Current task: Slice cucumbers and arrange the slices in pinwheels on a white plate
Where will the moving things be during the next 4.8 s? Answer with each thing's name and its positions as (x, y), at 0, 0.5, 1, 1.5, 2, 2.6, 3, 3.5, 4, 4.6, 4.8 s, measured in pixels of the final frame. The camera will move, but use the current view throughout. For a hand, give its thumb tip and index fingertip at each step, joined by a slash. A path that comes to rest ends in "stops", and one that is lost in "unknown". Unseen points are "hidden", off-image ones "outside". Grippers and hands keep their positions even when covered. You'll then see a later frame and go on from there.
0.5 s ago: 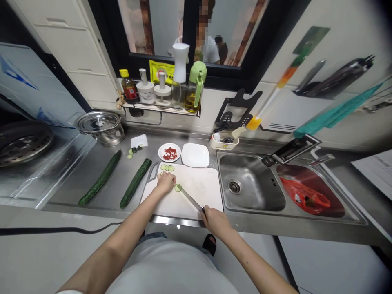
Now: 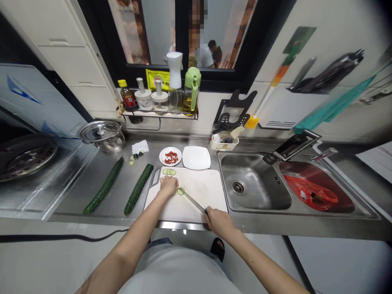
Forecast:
kitchen knife with black handle: (197, 205) (199, 207) (201, 208) (198, 206) (196, 201) (198, 202) (200, 205) (209, 197) stops
round cucumber slice: (181, 191) (181, 191) (181, 191) (181, 191) (181, 191) (181, 191) (181, 191) (182, 191) (182, 191) (163, 192) (163, 192)
left hand: (176, 187)/(178, 187) (177, 186)/(178, 187) (176, 186)/(177, 187) (176, 186)/(177, 187) (176, 187)/(177, 187) (176, 187)/(177, 187) (175, 186)/(177, 187) (180, 190)/(179, 190) (179, 188)/(181, 189) (159, 191)/(161, 190) (159, 191)/(161, 190)
right hand: (206, 214)/(208, 214) (211, 217)/(212, 219) (213, 219)/(214, 221) (208, 215)/(210, 215) (207, 210)/(209, 210) (208, 211)/(210, 211) (212, 215)/(214, 215) (216, 208)/(218, 211) (214, 206)/(216, 208) stops

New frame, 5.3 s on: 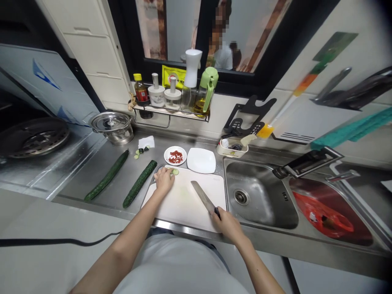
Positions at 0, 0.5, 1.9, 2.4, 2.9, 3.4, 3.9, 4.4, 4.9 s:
kitchen knife with black handle: (207, 201) (207, 201) (201, 207) (200, 208) (201, 206) (199, 205) (198, 204) stops
round cucumber slice: (175, 172) (176, 173) (183, 191) stops
left hand: (172, 175)/(173, 170) (174, 173)/(175, 171) (179, 186)/(180, 187) stops
right hand: (213, 212)/(215, 215) (213, 212)/(215, 215) (211, 220)/(214, 222) (210, 221)/(213, 223) (212, 218)/(214, 219) (209, 216)/(211, 217) (209, 214)/(211, 215) (210, 215)/(211, 216) (212, 212)/(212, 211)

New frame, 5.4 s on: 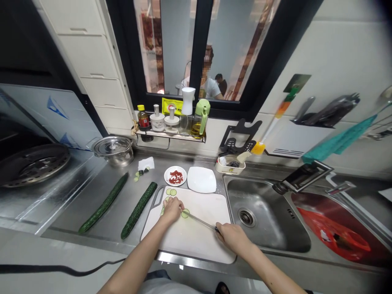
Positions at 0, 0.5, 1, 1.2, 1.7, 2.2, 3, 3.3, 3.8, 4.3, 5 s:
kitchen knife with black handle: (204, 222) (211, 226) (215, 222) (215, 223) (212, 224) stops
round cucumber slice: (185, 213) (185, 213) (187, 214) (183, 215) (167, 217) (165, 216) (164, 217) (164, 217) (164, 217) (164, 217) hidden
round cucumber slice: (173, 193) (173, 193) (173, 193) (173, 193) (173, 193) (173, 193) (173, 193) (173, 193) (173, 192) (182, 190) (188, 209)
left hand: (180, 209)/(183, 210) (181, 208)/(184, 210) (182, 211)/(185, 213) (178, 212)/(181, 212) (164, 215)/(166, 213) (161, 214)/(162, 212) (166, 203)/(167, 198) (173, 193)/(172, 190) (171, 193)/(172, 191) (182, 189)/(180, 185) (187, 209)/(186, 208)
right hand: (220, 231)/(219, 232) (221, 238)/(223, 241) (220, 235)/(219, 240) (220, 236)/(219, 242) (216, 236)/(217, 243) (215, 235)/(215, 242) (215, 233)/(216, 240) stops

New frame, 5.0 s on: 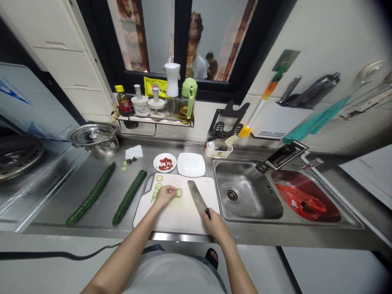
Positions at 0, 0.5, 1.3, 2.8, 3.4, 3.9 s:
kitchen knife with black handle: (200, 202) (200, 202) (194, 211) (191, 208) (190, 206) (191, 210)
right hand: (204, 211)/(205, 215) (204, 211)/(205, 215) (201, 222)/(204, 223) (200, 217)/(202, 218) (198, 216)/(200, 218) (202, 222)/(204, 222)

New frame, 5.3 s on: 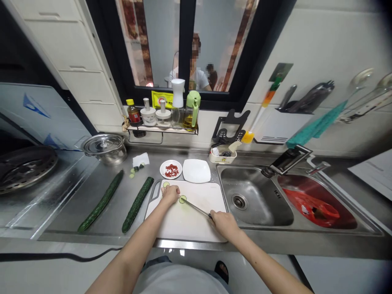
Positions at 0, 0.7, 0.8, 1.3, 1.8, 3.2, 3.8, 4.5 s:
kitchen knife with black handle: (198, 209) (208, 209) (208, 208) (207, 209) (205, 210) (206, 210) (206, 210) (204, 212)
round cucumber slice: (183, 199) (184, 199) (184, 199) (184, 204) (161, 213) (162, 214) hidden hidden
round cucumber slice: (166, 185) (166, 185) (166, 185) (166, 185) (166, 185) (167, 186) (185, 205) (183, 201)
left hand: (179, 196)/(179, 194) (180, 196)/(181, 195) (180, 196)/(181, 195) (180, 201)/(182, 200) (157, 213)/(157, 212) (165, 185)/(166, 183) (182, 201)/(184, 200) (180, 196)/(182, 195)

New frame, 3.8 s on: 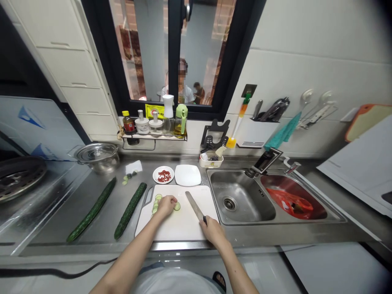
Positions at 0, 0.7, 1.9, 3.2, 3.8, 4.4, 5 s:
kitchen knife with black handle: (197, 209) (195, 211) (193, 217) (190, 214) (191, 216) stops

